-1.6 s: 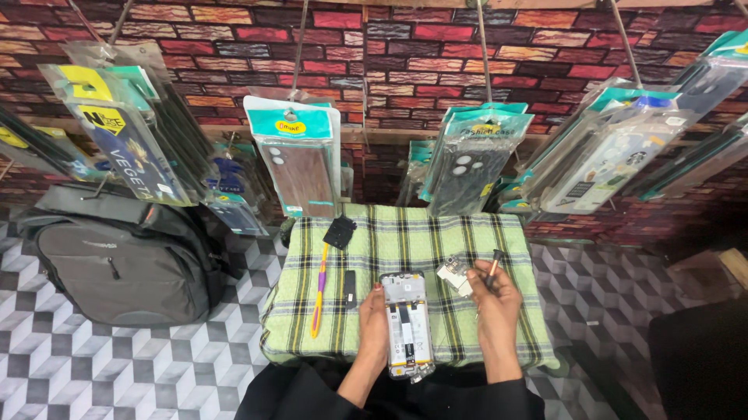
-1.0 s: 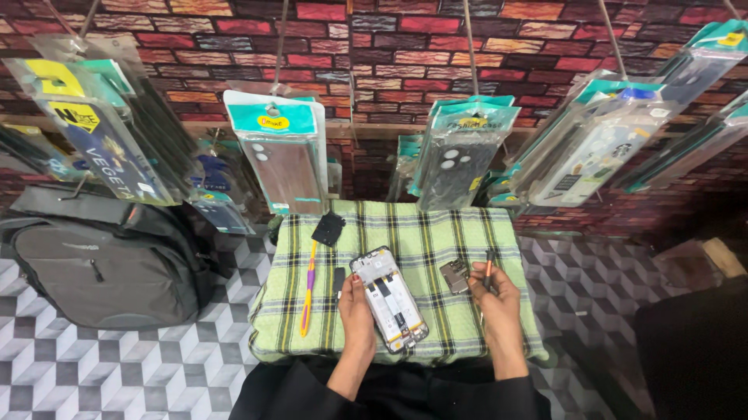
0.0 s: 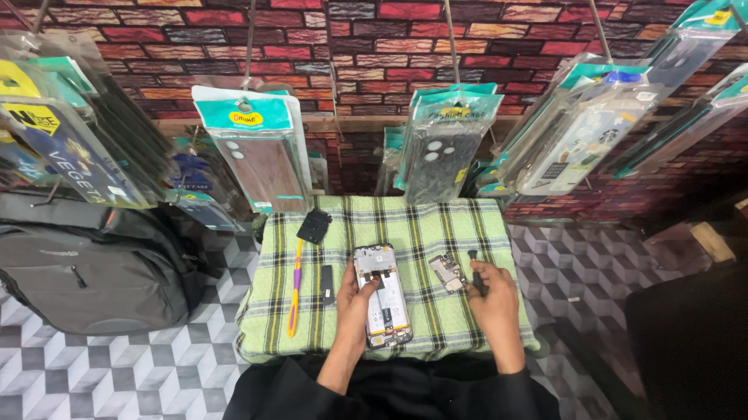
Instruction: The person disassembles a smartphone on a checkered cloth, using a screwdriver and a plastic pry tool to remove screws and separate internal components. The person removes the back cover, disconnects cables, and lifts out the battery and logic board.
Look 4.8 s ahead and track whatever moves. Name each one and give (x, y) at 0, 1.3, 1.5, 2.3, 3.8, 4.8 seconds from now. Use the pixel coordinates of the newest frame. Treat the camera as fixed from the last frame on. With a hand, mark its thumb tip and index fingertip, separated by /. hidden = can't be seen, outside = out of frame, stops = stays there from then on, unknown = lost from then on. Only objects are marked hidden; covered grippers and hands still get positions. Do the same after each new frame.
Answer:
shielded logic board: (448, 272) (436, 264) (427, 261) (393, 280) (384, 281) (384, 279)
left hand: (375, 283)/(359, 256) (381, 285)/(368, 261) (393, 285)/(375, 257) (375, 284)/(388, 284) (381, 284)/(384, 281) (375, 284)/(379, 278)
right hand: (471, 288)/(475, 263) (451, 269)/(458, 263) (452, 265)/(448, 261) (417, 285)/(410, 273) (411, 283)/(412, 279) (410, 282)/(409, 278)

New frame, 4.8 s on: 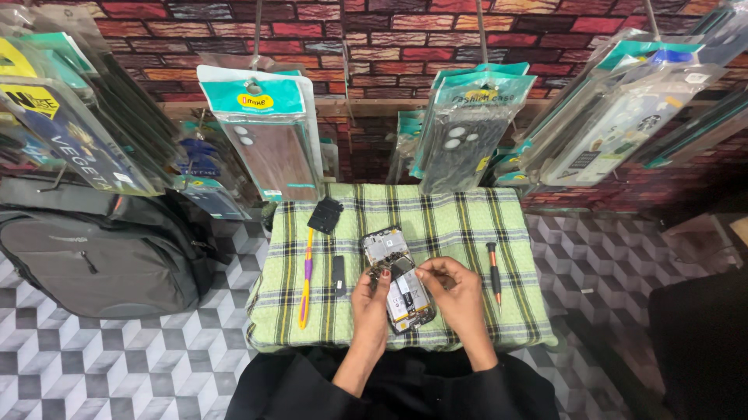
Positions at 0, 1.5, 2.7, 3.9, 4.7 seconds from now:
shielded logic board: (394, 268) (395, 270) (393, 270) (392, 269) (417, 260)
right hand: (421, 272)/(421, 268) (421, 271)/(419, 264) (419, 266)/(416, 262) (423, 266)/(420, 263) (436, 265)/(434, 259)

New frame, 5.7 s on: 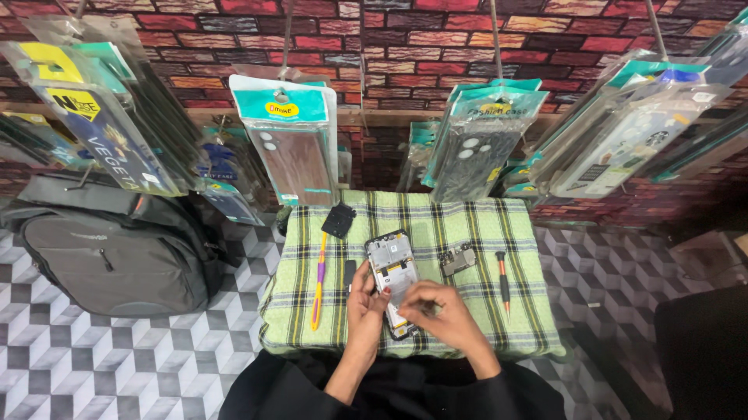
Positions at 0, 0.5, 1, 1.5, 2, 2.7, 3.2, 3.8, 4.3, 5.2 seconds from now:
opened smartphone chassis: (395, 281) (408, 284) (412, 286) (413, 285) (417, 285) (410, 280) (398, 277) (392, 273) (381, 268) (381, 271)
white phone battery: (401, 292) (409, 296) (412, 296) (412, 298) (417, 297) (415, 305) (468, 258) (433, 264) stops
left hand: (388, 292)/(374, 258) (398, 295)/(387, 262) (402, 296)/(392, 262) (403, 298)/(394, 262) (404, 302)/(398, 264) (393, 289)/(386, 258) (379, 280)/(370, 254) (369, 276)/(358, 251) (356, 270)/(346, 245) (363, 273)/(348, 243)
right hand: (404, 315)/(406, 311) (418, 279)/(426, 259) (430, 274)/(439, 259) (417, 282)/(427, 267) (413, 292)/(432, 275) (418, 318)/(443, 304) (493, 263)/(505, 243) (441, 284)/(441, 263) (422, 314)/(414, 294) (406, 329)/(405, 304)

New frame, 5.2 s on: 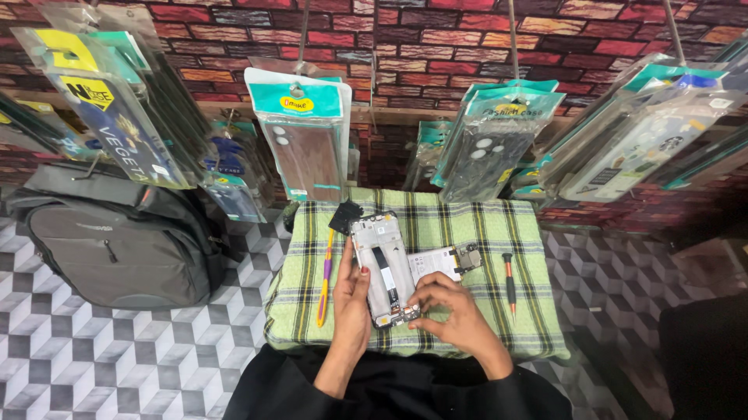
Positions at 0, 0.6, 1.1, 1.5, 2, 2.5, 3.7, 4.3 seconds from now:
opened smartphone chassis: (385, 270) (388, 273) (387, 275) (389, 267) (388, 263) (389, 265) (319, 249) (334, 248)
small dark charging board: (406, 313) (407, 317) (404, 319) (405, 311) (410, 300) (410, 299) (416, 266) (416, 266)
left hand: (367, 271)/(352, 241) (372, 272)/(359, 242) (367, 272)/(359, 248) (379, 274)/(364, 244) (407, 307)/(359, 245) (404, 306)/(357, 247) (294, 263)/(299, 236) (306, 266)/(305, 237)
right hand: (409, 328)/(408, 303) (412, 304)/(411, 299) (407, 311)/(407, 297) (414, 307)/(414, 297) (419, 295)/(414, 289) (419, 291)/(415, 291) (485, 265)/(485, 257) (337, 343)/(337, 316)

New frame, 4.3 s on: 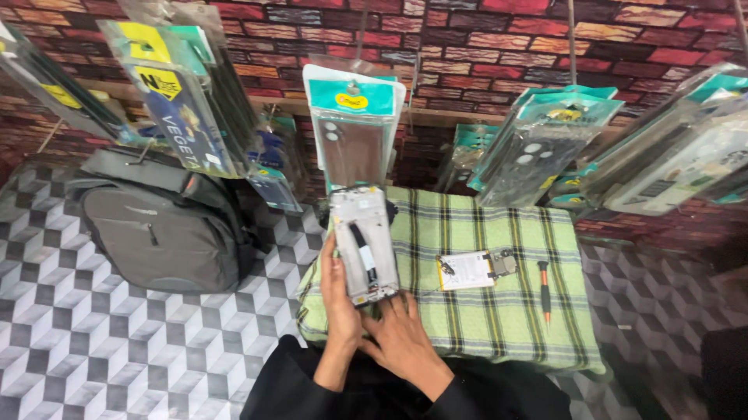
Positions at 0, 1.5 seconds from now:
left hand: (337, 260)/(336, 232) (363, 258)/(358, 231)
right hand: (360, 339)/(361, 312) (479, 330)/(481, 312)

